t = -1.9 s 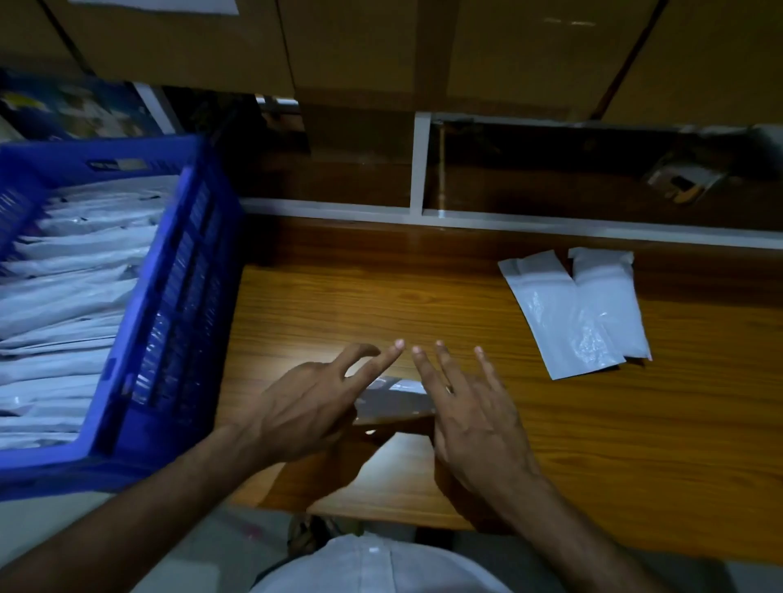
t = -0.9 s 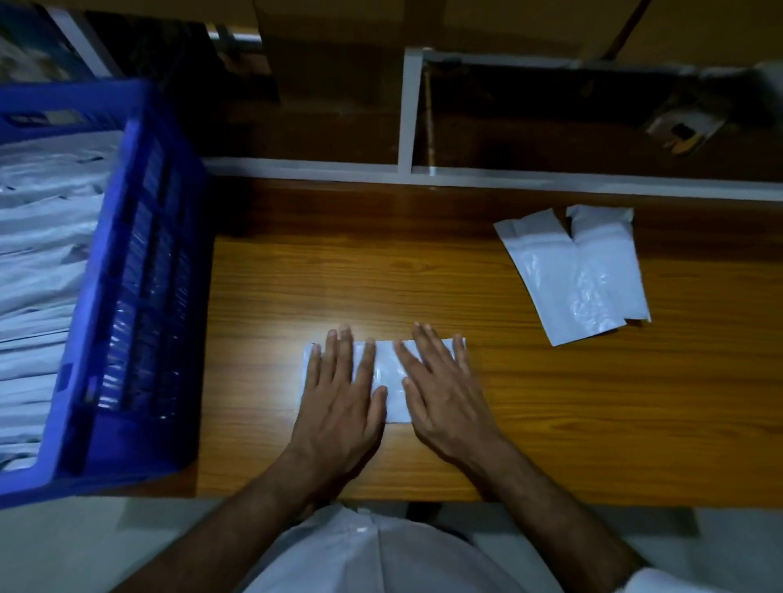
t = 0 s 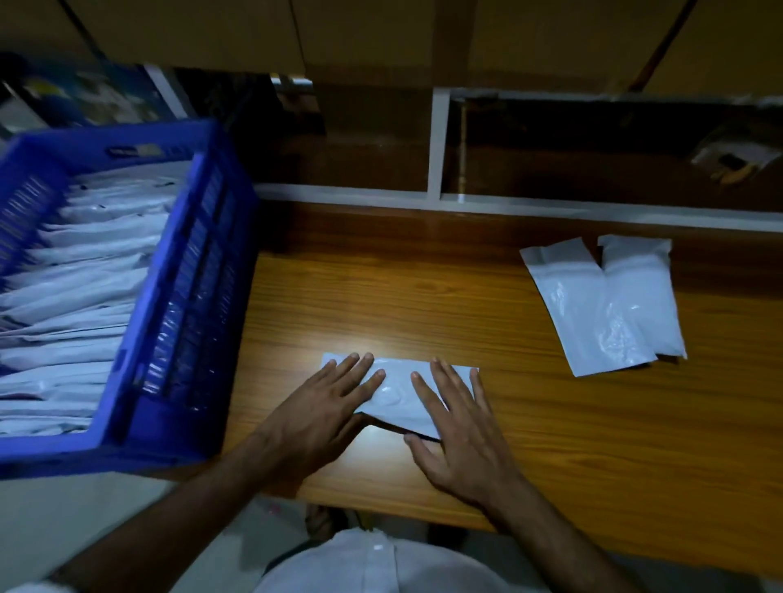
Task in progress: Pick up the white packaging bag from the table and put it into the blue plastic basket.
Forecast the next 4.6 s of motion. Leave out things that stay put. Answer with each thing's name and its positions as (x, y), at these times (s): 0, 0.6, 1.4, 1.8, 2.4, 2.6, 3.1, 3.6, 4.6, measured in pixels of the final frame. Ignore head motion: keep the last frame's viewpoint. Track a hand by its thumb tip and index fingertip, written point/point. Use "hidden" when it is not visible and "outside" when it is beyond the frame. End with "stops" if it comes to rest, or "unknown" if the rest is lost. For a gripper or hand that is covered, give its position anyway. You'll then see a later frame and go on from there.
white packaging bag: (398, 391) (347, 269) (87, 182) (82, 160) (95, 156) (98, 151) (93, 173) (120, 207) (140, 215)
left hand: (373, 410)/(378, 365) (280, 295)/(315, 239) outside/(33, 172) (95, 211)/(105, 208) (124, 200)/(129, 184) (124, 194)/(129, 174) (123, 226)/(119, 226) (97, 227)/(96, 229) (117, 232)/(131, 223)
right hand: (419, 428)/(419, 368) (391, 306)/(365, 240) (122, 196)/(94, 156) (133, 168)/(116, 133) (148, 169)/(130, 137) (151, 166)/(134, 131) (150, 179)/(122, 149) (145, 218)/(145, 203) (140, 224)/(167, 211)

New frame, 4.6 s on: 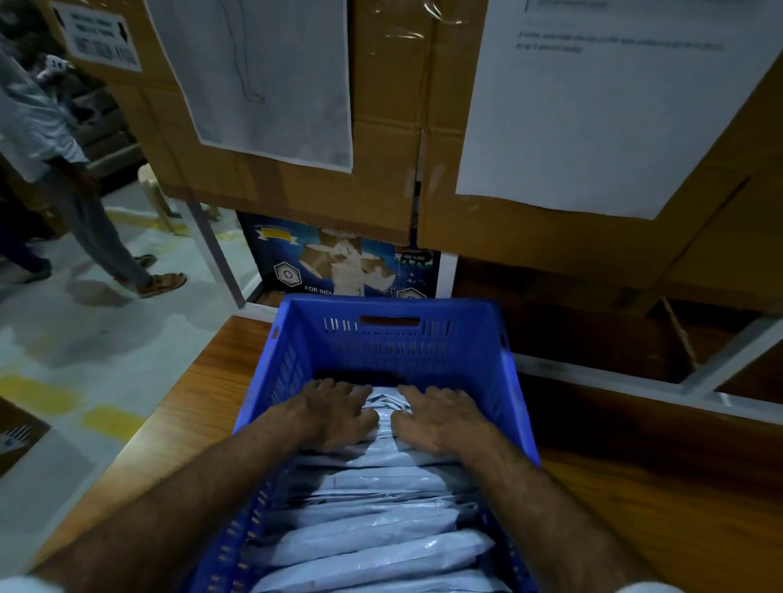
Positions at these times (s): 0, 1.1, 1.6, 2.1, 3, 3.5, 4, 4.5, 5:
left hand: (370, 417)/(364, 395) outside outside outside outside outside outside outside outside
right hand: (399, 411)/(404, 384) outside outside outside outside outside outside outside outside

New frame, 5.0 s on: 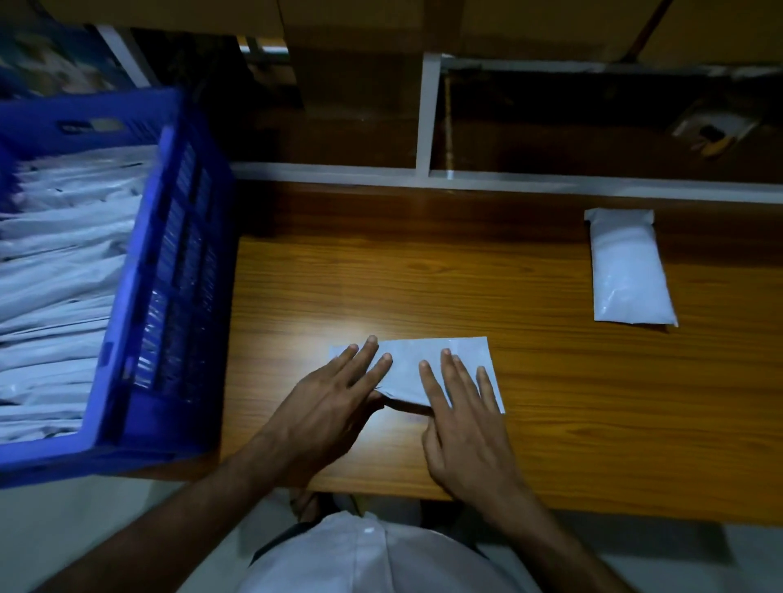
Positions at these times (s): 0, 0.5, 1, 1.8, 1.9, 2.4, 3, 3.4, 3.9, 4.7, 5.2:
white packaging bag: (416, 372) (395, 372) (401, 378) (402, 375) (401, 375) (398, 367) (270, 214) outside outside (35, 145) (75, 182)
left hand: (378, 399)/(384, 353) (334, 396)/(387, 324) (358, 380)/(360, 340) (395, 384)/(397, 345) (399, 383)/(399, 341) (365, 389)/(362, 343) (197, 258)/(218, 190) outside/(0, 156) outside/(3, 206) (70, 202)/(85, 210) (53, 230)/(49, 238)
right hand: (435, 420)/(431, 355) (434, 387)/(426, 316) (393, 385)/(390, 343) (435, 380)/(446, 338) (434, 380)/(445, 338) (417, 397)/(402, 340) (318, 269)/(278, 185) (110, 229)/(70, 160) (60, 148)/(29, 95) (102, 174)/(76, 145) (103, 203)/(113, 188)

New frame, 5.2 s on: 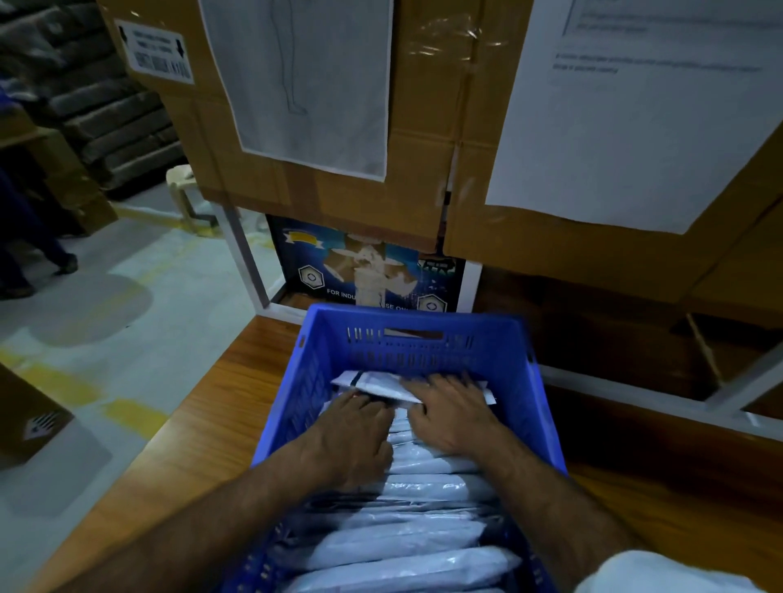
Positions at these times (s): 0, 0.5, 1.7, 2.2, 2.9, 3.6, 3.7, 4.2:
left hand: (383, 440)/(366, 441) (387, 407)/(376, 402) (491, 429)/(490, 361) outside outside outside outside outside
right hand: (414, 406)/(403, 378) (405, 416)/(413, 403) (537, 445)/(561, 378) outside outside outside outside outside

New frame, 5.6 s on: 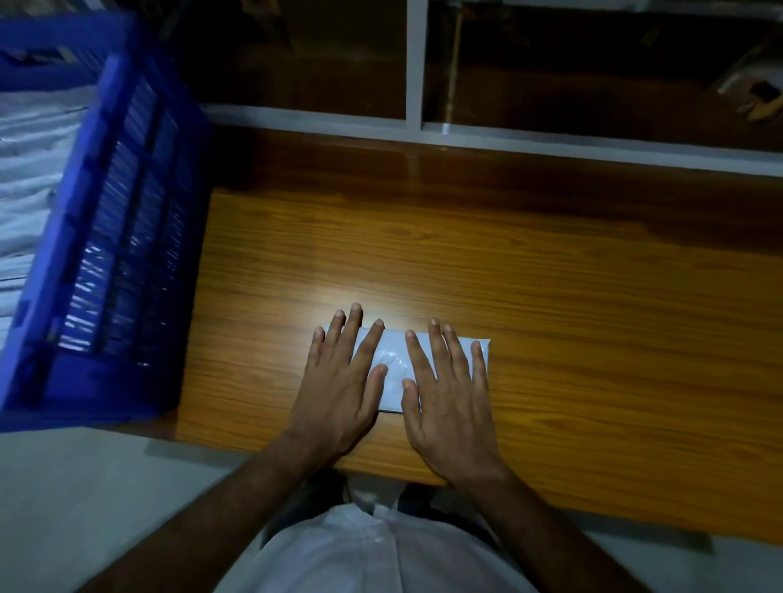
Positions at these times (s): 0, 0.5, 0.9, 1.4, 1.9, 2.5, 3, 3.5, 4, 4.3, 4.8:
white packaging bag: (405, 370) (410, 367) (405, 371) (412, 364) (401, 364) (401, 361) (397, 355) (263, 207) outside outside (34, 73)
left hand: (378, 365)/(375, 322) (377, 404)/(396, 338) (360, 383)/(391, 301) (370, 367)/(372, 320) (368, 372)/(360, 328) (404, 365)/(408, 324) (367, 377)/(374, 329) (211, 250)/(217, 173) outside outside (25, 126)/(51, 116)
right hand: (413, 380)/(417, 334) (431, 425)/(436, 352) (437, 386)/(433, 315) (400, 378)/(400, 329) (398, 368)/(392, 323) (444, 368)/(456, 324) (429, 392)/(421, 327) (307, 273)/(286, 181) (54, 169)/outside outside (43, 69)/(22, 21)

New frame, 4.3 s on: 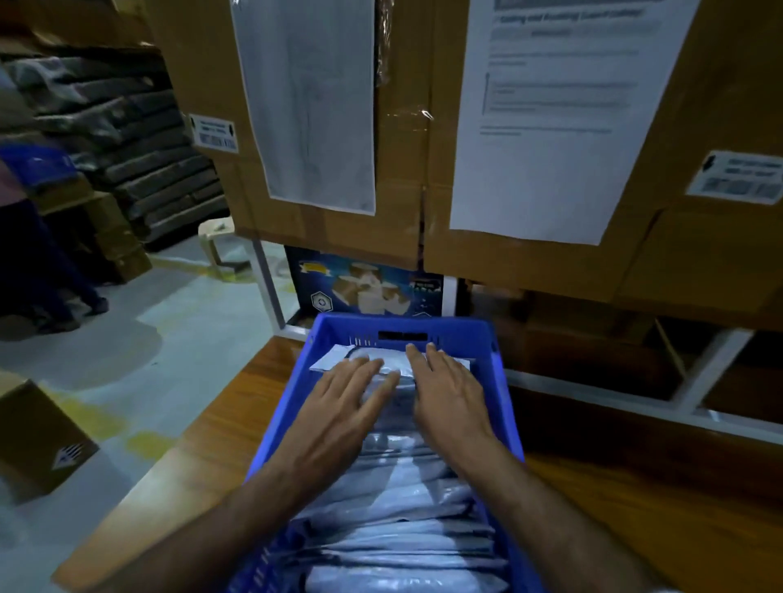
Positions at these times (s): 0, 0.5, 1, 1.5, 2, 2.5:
white packaging bag: (390, 363) (394, 343) (385, 379) (399, 382) hidden hidden
left hand: (342, 414)/(381, 374) (394, 386)/(389, 372) (406, 408)/(396, 408) (385, 394)/(386, 379) (373, 442)/(371, 395) (376, 471)/(377, 417)
right hand: (422, 381)/(414, 335) (435, 355)/(425, 322) (420, 396)/(403, 370) (412, 402)/(416, 370) (394, 401)/(411, 363) (393, 463)/(412, 415)

